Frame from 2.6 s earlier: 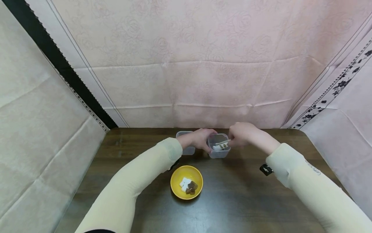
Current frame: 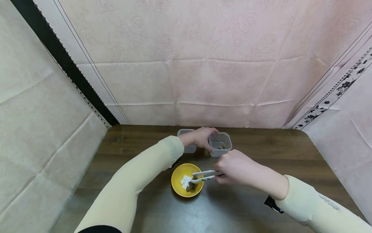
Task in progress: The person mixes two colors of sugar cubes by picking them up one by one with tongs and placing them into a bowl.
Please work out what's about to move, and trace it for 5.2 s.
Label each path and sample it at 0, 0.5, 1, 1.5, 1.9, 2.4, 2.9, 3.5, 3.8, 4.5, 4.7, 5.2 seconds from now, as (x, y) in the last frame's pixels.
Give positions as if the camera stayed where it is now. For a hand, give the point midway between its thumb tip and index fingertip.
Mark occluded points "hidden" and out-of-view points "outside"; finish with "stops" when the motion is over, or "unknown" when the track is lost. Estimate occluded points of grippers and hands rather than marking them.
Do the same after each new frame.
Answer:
white tongs with brown handle: (209, 175) (209, 174) (211, 172) (230, 159) (237, 144) (233, 139) (228, 142) (225, 144) (225, 145) (228, 141) (230, 141) (231, 143)
right hand: (218, 176) (216, 175) (220, 173) (239, 161) (246, 148) (240, 141) (233, 142) (232, 143) (231, 144) (236, 142) (239, 142) (241, 145)

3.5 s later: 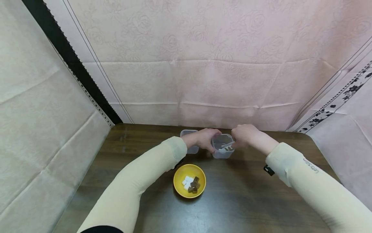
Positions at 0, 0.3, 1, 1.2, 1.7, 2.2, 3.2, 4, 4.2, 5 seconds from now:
white tongs with brown handle: (228, 146) (228, 146) (232, 142) (234, 142) (235, 145) (232, 152) (213, 174) (210, 177) (211, 174) (230, 154)
right hand: (235, 145) (234, 145) (240, 144) (242, 144) (245, 148) (243, 155) (223, 175) (219, 179) (220, 176) (235, 159)

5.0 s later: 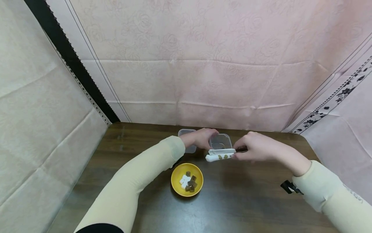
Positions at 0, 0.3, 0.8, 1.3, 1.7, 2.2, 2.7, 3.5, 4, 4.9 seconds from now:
white tongs with brown handle: (227, 153) (231, 145) (239, 136) (236, 137) (231, 138) (225, 141) (224, 143) (223, 145) (224, 146) (230, 139)
right hand: (233, 158) (239, 150) (246, 141) (243, 139) (238, 139) (233, 137) (230, 138) (227, 140) (229, 139) (239, 139)

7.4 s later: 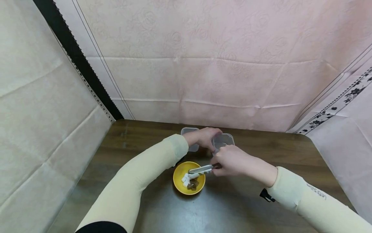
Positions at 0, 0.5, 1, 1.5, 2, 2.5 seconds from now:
white tongs with brown handle: (205, 170) (208, 168) (224, 159) (233, 164) (232, 172) hidden
left hand: (218, 142) (218, 142) (216, 138) (205, 129) (177, 132) unknown
right hand: (214, 170) (219, 168) (232, 163) (238, 168) (237, 176) unknown

